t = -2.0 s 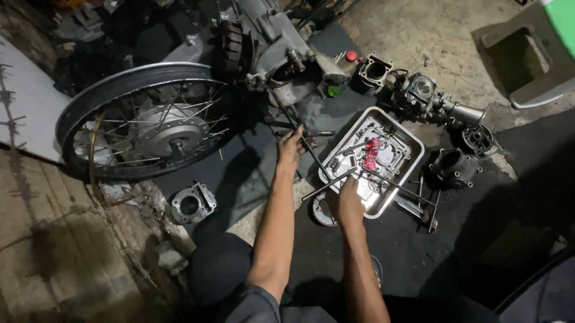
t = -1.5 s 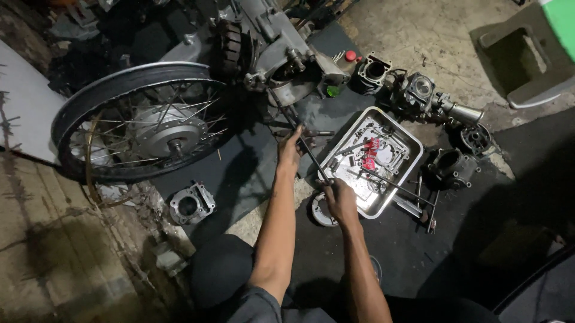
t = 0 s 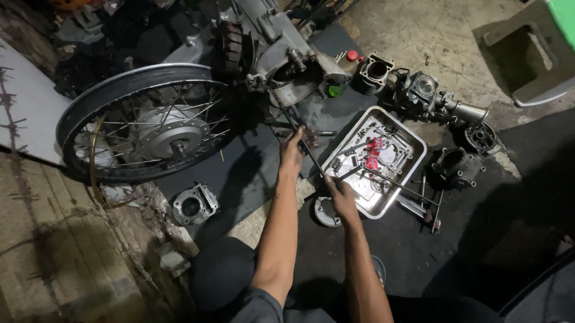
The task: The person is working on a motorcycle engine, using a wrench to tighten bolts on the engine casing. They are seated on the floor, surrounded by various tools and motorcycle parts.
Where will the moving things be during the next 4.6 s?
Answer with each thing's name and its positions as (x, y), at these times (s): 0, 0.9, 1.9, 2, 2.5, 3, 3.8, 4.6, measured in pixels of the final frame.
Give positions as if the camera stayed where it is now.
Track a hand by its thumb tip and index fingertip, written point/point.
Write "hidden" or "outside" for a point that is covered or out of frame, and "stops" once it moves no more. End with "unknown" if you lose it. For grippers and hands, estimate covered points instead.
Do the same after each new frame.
T-handle socket wrench: (311, 155) (331, 156) (318, 154) (315, 155) (316, 157) (317, 159) (322, 158) (321, 153)
left hand: (302, 127)/(304, 127) (321, 133)/(325, 142) (306, 124)/(306, 128) (301, 125)/(308, 127) (299, 126)/(306, 126) (298, 124)/(304, 124) (302, 124)/(305, 126) (303, 123)/(295, 127)
right hand: (326, 177)/(323, 185) (349, 183)/(346, 185) (332, 175)/(330, 178) (329, 175)/(328, 177) (324, 172)/(320, 173) (326, 191)/(331, 166) (334, 180)/(346, 166) (335, 179)/(343, 173)

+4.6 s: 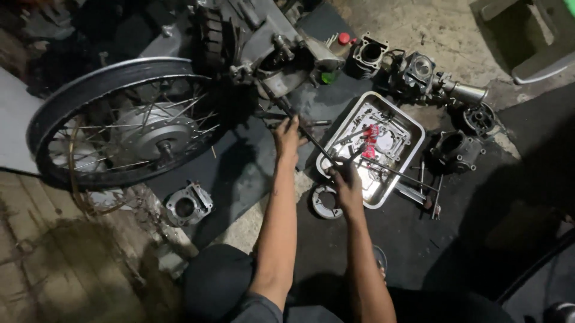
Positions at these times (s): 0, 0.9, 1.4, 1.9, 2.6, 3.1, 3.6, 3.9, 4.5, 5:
right hand: (333, 171)/(340, 164) (349, 179)/(354, 172) (341, 182)/(330, 163) (339, 168)/(349, 157) (335, 170)/(331, 166) (333, 179)/(331, 160) (365, 158)/(339, 161) (329, 173)/(331, 169) (330, 172)/(336, 167) (343, 177)/(354, 172)

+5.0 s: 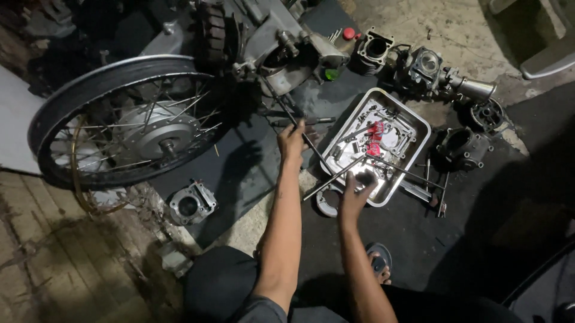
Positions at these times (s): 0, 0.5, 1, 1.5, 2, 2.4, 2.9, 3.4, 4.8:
left hand: (307, 116)/(298, 123) (305, 114)/(295, 120) (304, 116)/(303, 120) (306, 112)/(306, 115) (301, 116)/(295, 121) (303, 118)/(299, 121) (304, 116)/(297, 121) (307, 120)/(302, 124) (304, 117)/(302, 121)
right hand: (347, 176)/(358, 172) (336, 186)/(345, 171) (336, 185)/(325, 176) (334, 177)/(330, 170) (343, 171)/(347, 164) (331, 192)/(324, 173) (337, 180)/(336, 166) (348, 178)/(367, 172) (324, 202)/(314, 190)

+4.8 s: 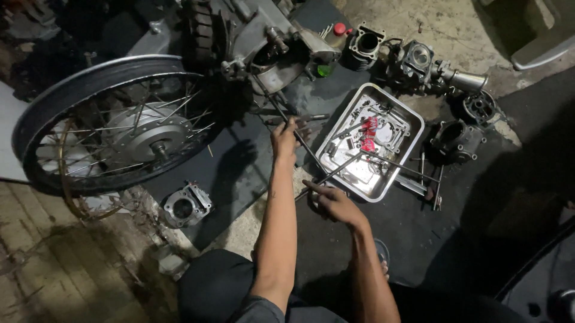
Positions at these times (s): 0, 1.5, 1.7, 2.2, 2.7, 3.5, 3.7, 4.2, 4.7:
left hand: (296, 116)/(294, 119) (300, 121)/(292, 126) (302, 118)/(293, 124) (300, 117)/(300, 122) (298, 119)/(303, 119) (299, 117)/(296, 123) (297, 120)/(296, 125) (297, 119)/(292, 124) (299, 122)/(307, 126)
right hand: (318, 199)/(308, 189) (342, 176)/(349, 174) (328, 176)/(333, 173) (330, 177)/(334, 170) (330, 169)/(340, 168) (331, 187)/(327, 175) (346, 187)/(349, 181) (332, 185)/(326, 183) (346, 182)/(339, 170)

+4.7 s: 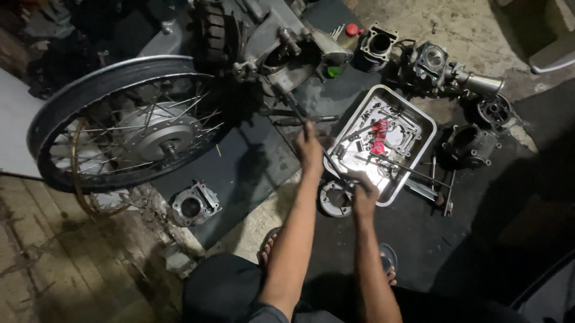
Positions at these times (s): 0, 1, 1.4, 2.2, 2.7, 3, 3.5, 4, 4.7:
left hand: (307, 123)/(316, 126) (320, 137)/(314, 139) (331, 135)/(322, 137) (302, 121)/(313, 121) (306, 117)/(309, 120) (312, 123)/(302, 128) (316, 116)/(304, 122) (306, 121)/(313, 121) (299, 116)/(307, 125)
right hand: (355, 184)/(348, 172) (284, 77)/(275, 73) (285, 80)/(278, 68) (377, 158)/(382, 163) (343, 180)/(351, 166) (349, 196)/(351, 173) (359, 189)/(354, 171) (381, 168)/(372, 163) (338, 221)/(329, 212)

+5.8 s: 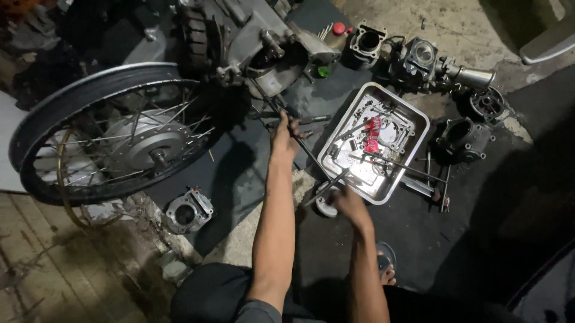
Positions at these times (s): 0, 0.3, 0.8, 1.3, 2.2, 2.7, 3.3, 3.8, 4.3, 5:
T-handle socket wrench: (307, 151) (308, 152) (310, 151) (310, 152) (325, 155) (319, 175) (319, 179) (334, 175) (334, 169) (327, 167)
long engine casing bolt: hidden hidden hidden hidden (262, 86) (270, 89) (278, 93) (389, 151) hidden hidden
left hand: (281, 111)/(289, 121) (282, 108)/(289, 118) (282, 108)/(290, 117) (282, 109)/(290, 118) (312, 131)/(327, 145) (296, 137)/(309, 143) (300, 136)/(312, 144) (318, 142)/(327, 154) (319, 141)/(328, 154) (315, 141)/(325, 153)
right hand: (330, 199)/(332, 186) (326, 217)/(317, 214) (324, 206)/(330, 189) (335, 195)/(342, 181) (347, 131)/(345, 120) (276, 106)/(266, 80) (295, 121)/(291, 104) (388, 157)/(392, 149) (384, 136)/(387, 133) (383, 119)/(381, 118)

